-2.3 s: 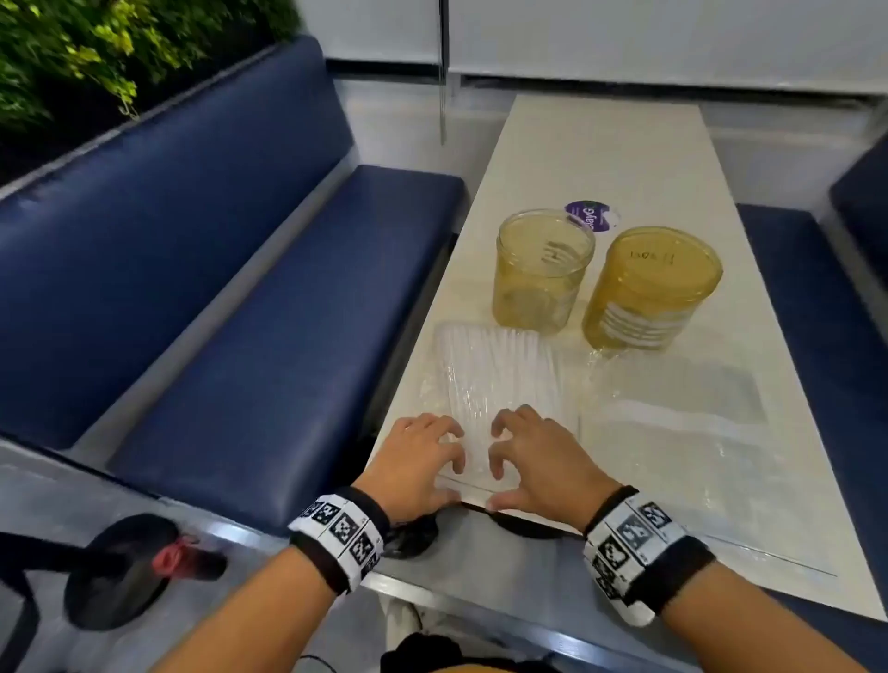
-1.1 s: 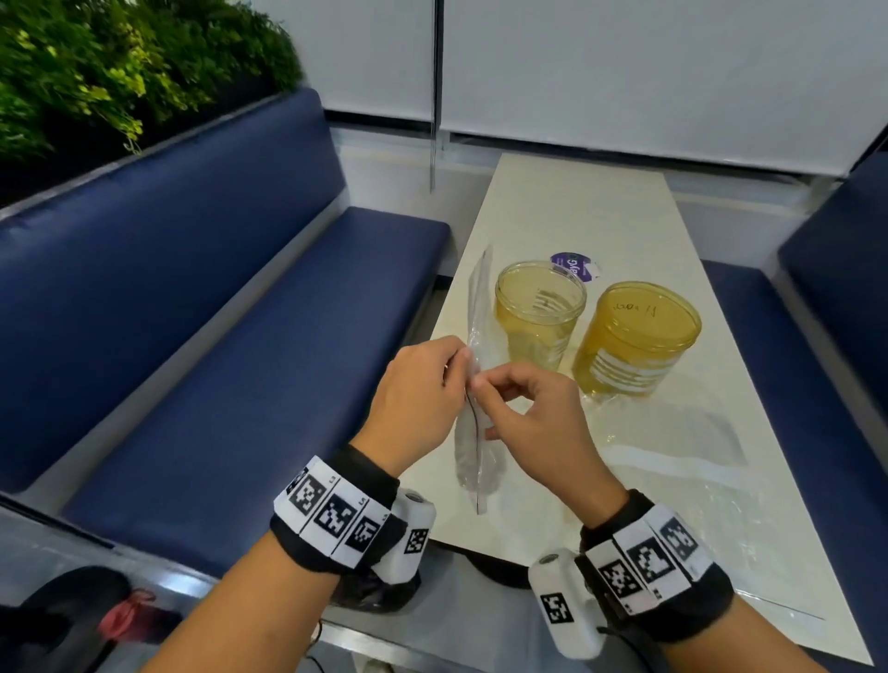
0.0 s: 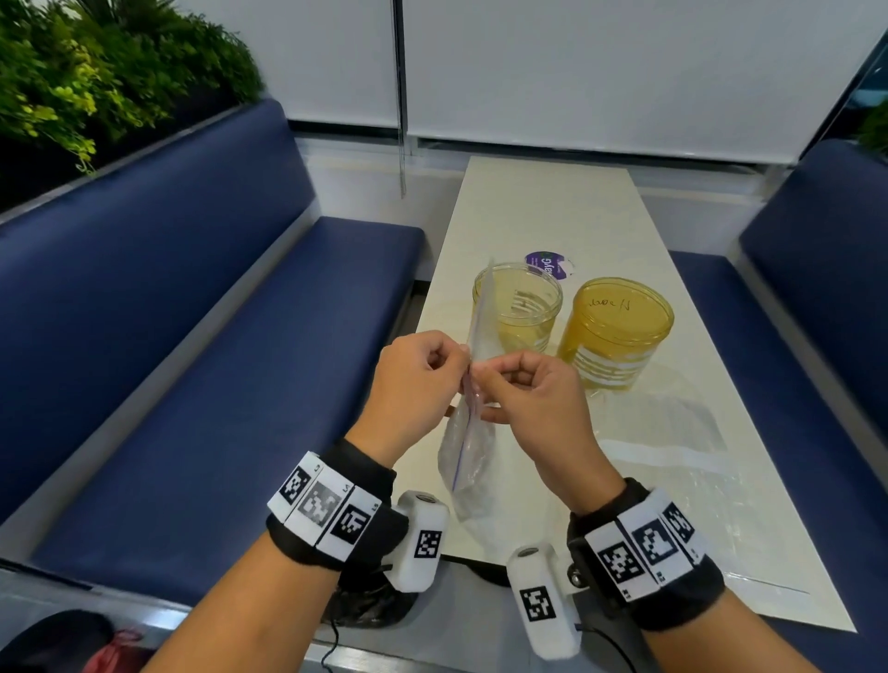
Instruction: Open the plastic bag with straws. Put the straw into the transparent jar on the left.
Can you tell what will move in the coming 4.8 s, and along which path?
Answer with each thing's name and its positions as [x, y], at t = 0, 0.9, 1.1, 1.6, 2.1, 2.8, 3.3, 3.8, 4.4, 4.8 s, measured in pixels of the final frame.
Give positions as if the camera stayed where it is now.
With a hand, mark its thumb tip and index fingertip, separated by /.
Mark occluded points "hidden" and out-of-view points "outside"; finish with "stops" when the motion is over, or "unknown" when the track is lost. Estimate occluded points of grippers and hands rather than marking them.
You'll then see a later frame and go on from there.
clear zip bag of straws: [472, 416] [489, 399] [493, 405] [491, 408] [483, 411] [500, 427] [485, 428] [463, 401] [426, 393] [435, 387]
bunch of wrapped straws: hidden hidden hidden hidden hidden [457, 321] [444, 311] [555, 102] [522, 272] [507, 291]
left hand: [461, 346]/[468, 371] [431, 358]/[441, 321] [403, 359]/[431, 337] [430, 354]/[454, 312] [422, 348]/[457, 320] [489, 329]/[464, 334] [462, 327]/[459, 329] [433, 345]/[421, 337] [372, 356]/[404, 325] [383, 356]/[408, 315]
right hand: [476, 367]/[478, 375] [539, 350]/[560, 334] [573, 367]/[584, 343] [451, 369]/[477, 341] [455, 383]/[460, 369] [429, 285]/[439, 285] [417, 297]/[431, 294] [565, 6]/[563, 75] [504, 243]/[534, 258] [498, 185]/[522, 188]

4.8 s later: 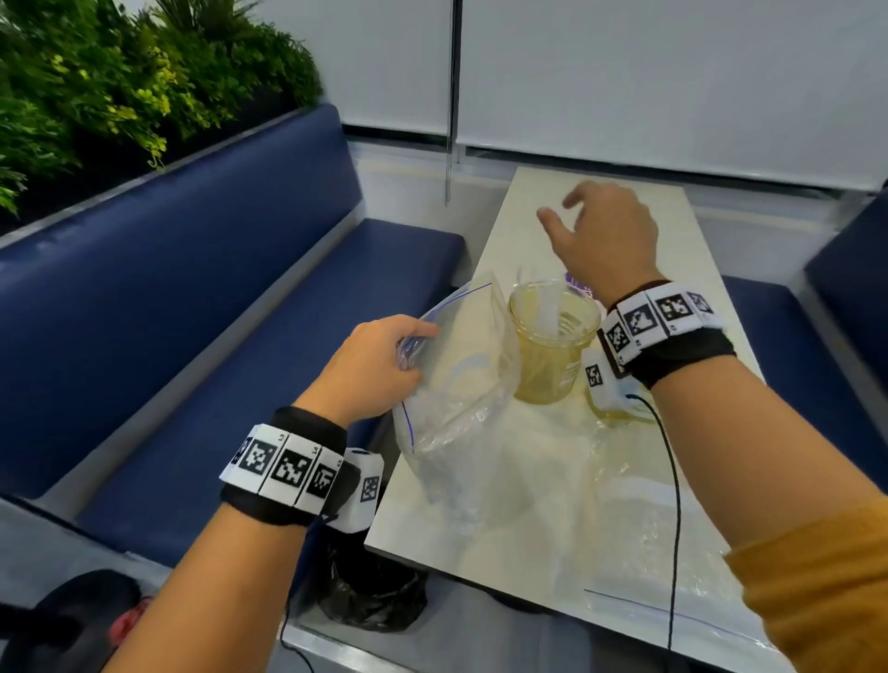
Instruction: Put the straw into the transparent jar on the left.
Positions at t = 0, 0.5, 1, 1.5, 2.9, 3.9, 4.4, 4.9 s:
clear zip bag of straws: [458, 405] [462, 416] [454, 416] [465, 437] [456, 409] [466, 415] [448, 420] [452, 426]
bunch of wrapped straws: hidden hidden [438, 385] [421, 328] [603, 183] hidden hidden hidden
bunch of wrapped straws: hidden hidden hidden hidden hidden hidden [434, 408] [431, 344]
left hand: [408, 369]/[438, 330] [411, 348]/[439, 322] [410, 329]/[421, 326] [488, 364]/[446, 328] [422, 349]/[422, 351] [401, 347]/[425, 329] [399, 348]/[420, 328] [446, 373]/[430, 329]
right hand: [540, 204]/[566, 208] [467, 406]/[436, 379] [433, 380]/[435, 363] [401, 294]/[419, 300] [587, 161]/[599, 186] [463, 325]/[473, 332] [437, 421]/[412, 396] [421, 330]/[429, 342]

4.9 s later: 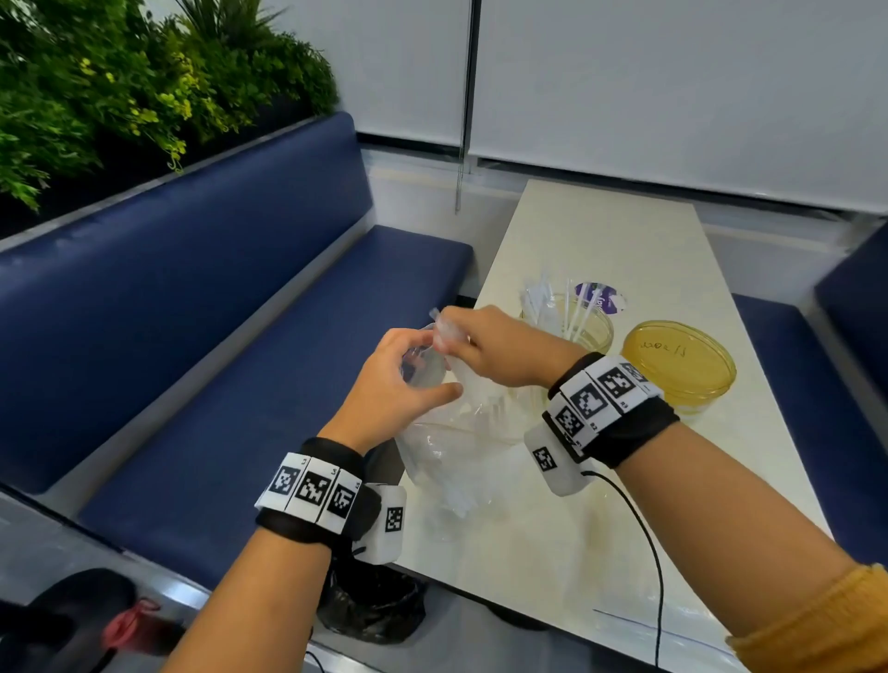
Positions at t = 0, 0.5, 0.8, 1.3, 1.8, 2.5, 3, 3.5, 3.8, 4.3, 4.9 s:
clear zip bag of straws: [465, 437] [473, 441] [467, 446] [482, 432] [486, 424] [479, 419] [466, 434] [469, 430] [464, 433] [468, 432] [486, 440]
bunch of wrapped straws: [447, 354] [422, 320] [426, 311] [566, 139] [590, 277] hidden hidden hidden hidden hidden hidden
left hand: [460, 384]/[445, 339] [463, 340]/[461, 335] [454, 339]/[459, 350] [482, 365]/[463, 356] [474, 357]/[463, 349] [463, 310]/[468, 342] [448, 310]/[439, 362] [442, 307]/[442, 343] [411, 295]/[443, 327] [430, 301]/[454, 332] [513, 358]/[493, 329]
right hand: [437, 339]/[445, 352] [387, 303]/[404, 298] [401, 312]/[423, 321] [557, 73]/[553, 125] [577, 244]/[596, 267] [522, 241]/[523, 253] [426, 366]/[440, 368] [437, 389]/[470, 404] [420, 386]/[458, 414] [440, 367]/[470, 386] [410, 236]/[455, 275]

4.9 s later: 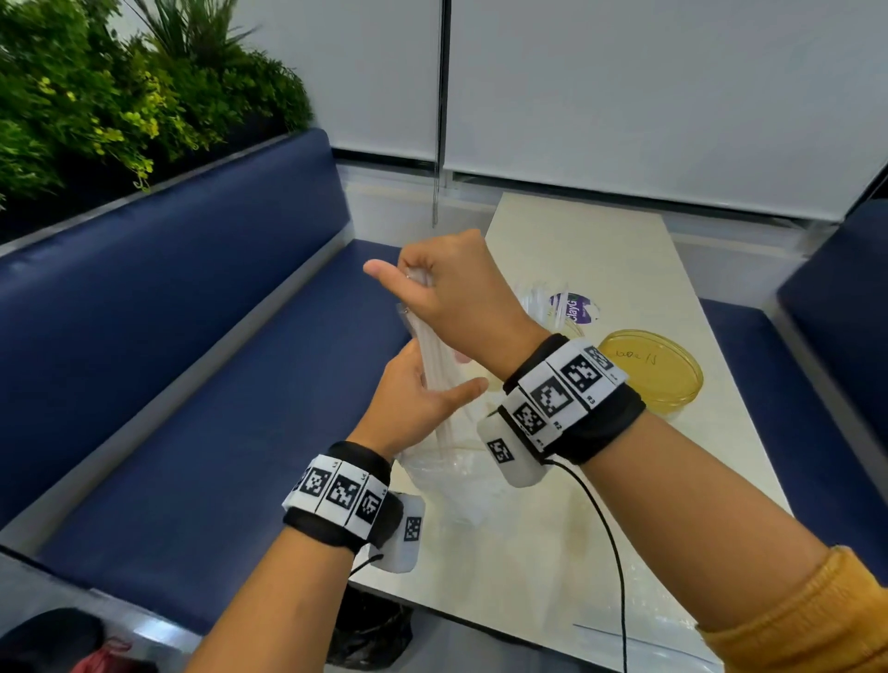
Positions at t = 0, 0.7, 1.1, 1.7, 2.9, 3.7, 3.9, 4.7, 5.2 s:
clear zip bag of straws: [461, 458] [462, 469] [463, 445] [457, 434] [444, 450] [463, 465] [458, 467] [473, 442] [471, 433]
bunch of wrapped straws: [434, 354] [427, 298] [599, 141] [552, 316] hidden hidden hidden hidden hidden
bunch of wrapped straws: hidden hidden hidden hidden [426, 432] [428, 342] [414, 326] [588, 180] [549, 307]
left hand: [485, 375]/[465, 346] [477, 390]/[456, 395] [453, 398]/[447, 380] [402, 395]/[435, 370] [402, 391]/[425, 360] [484, 386]/[452, 377] [455, 373]/[455, 357] [451, 384]/[442, 371] [419, 401]/[438, 371]
right hand: [375, 258]/[422, 295] [409, 293]/[434, 322] [590, 81]/[575, 147] [527, 305]/[558, 328] [439, 443]/[430, 404] [398, 312]/[403, 310] [372, 355]/[405, 329] [569, 164]/[572, 184] [519, 317]/[555, 331]

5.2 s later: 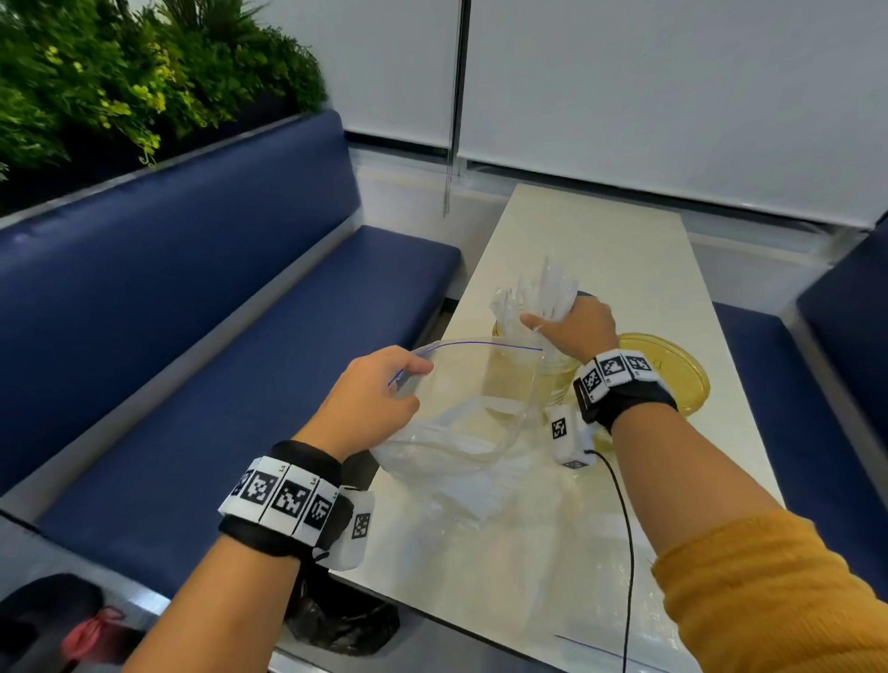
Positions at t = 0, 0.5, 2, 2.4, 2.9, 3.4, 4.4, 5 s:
clear zip bag of straws: [461, 433] [454, 442] [435, 479] [456, 456] [472, 448] [476, 447] [440, 469] [452, 481]
bunch of wrapped straws: hidden hidden [404, 328] [460, 248] [570, 268] [558, 298] hidden hidden
bunch of wrapped straws: hidden hidden hidden hidden hidden hidden [412, 426] [421, 355]
left hand: [409, 397]/[430, 367] [378, 379]/[412, 362] [441, 381]/[438, 403] [450, 391]/[427, 406] [421, 387]/[436, 370] [409, 401]/[431, 369] [391, 393]/[414, 369] [483, 405]/[436, 393]
right hand: [520, 315]/[557, 331] [449, 314]/[459, 334] [366, 323]/[392, 310] [433, 239]/[445, 279] [542, 265]/[559, 280] [542, 298]/[591, 251] [407, 432]/[402, 420] [402, 318]/[410, 306]

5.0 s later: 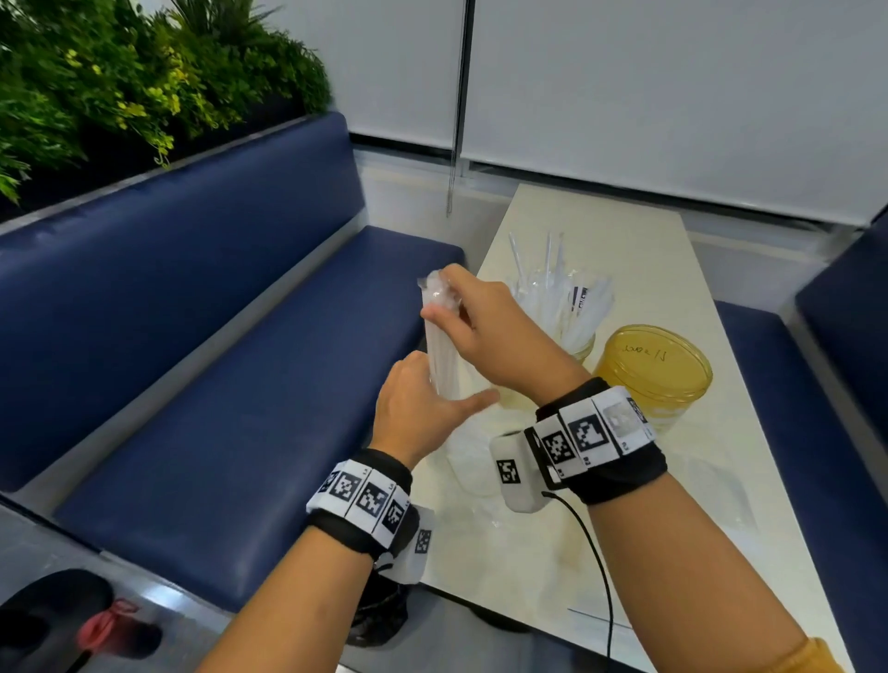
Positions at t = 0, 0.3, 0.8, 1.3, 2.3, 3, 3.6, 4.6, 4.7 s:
clear zip bag of straws: [469, 461] [465, 469] [470, 455] [487, 431] [498, 440] [492, 437] [499, 443] [475, 434] [471, 440]
bunch of wrapped straws: [441, 340] [433, 316] [480, 282] [601, 223] [555, 308] hidden hidden hidden hidden
left hand: [499, 388]/[452, 379] [460, 369]/[465, 348] [482, 388]/[451, 391] [465, 376]/[448, 368] [462, 373]/[457, 368] [447, 371]/[447, 369] [455, 373]/[457, 375] [409, 397]/[450, 357] [413, 399]/[450, 357]
right hand: [424, 304]/[430, 294] [394, 337]/[428, 299] [467, 236]/[459, 283] [593, 184]/[585, 213] [555, 273]/[556, 284] [509, 260]/[549, 242] [502, 283]/[529, 264] [468, 306]/[497, 329] [476, 370]/[483, 377]

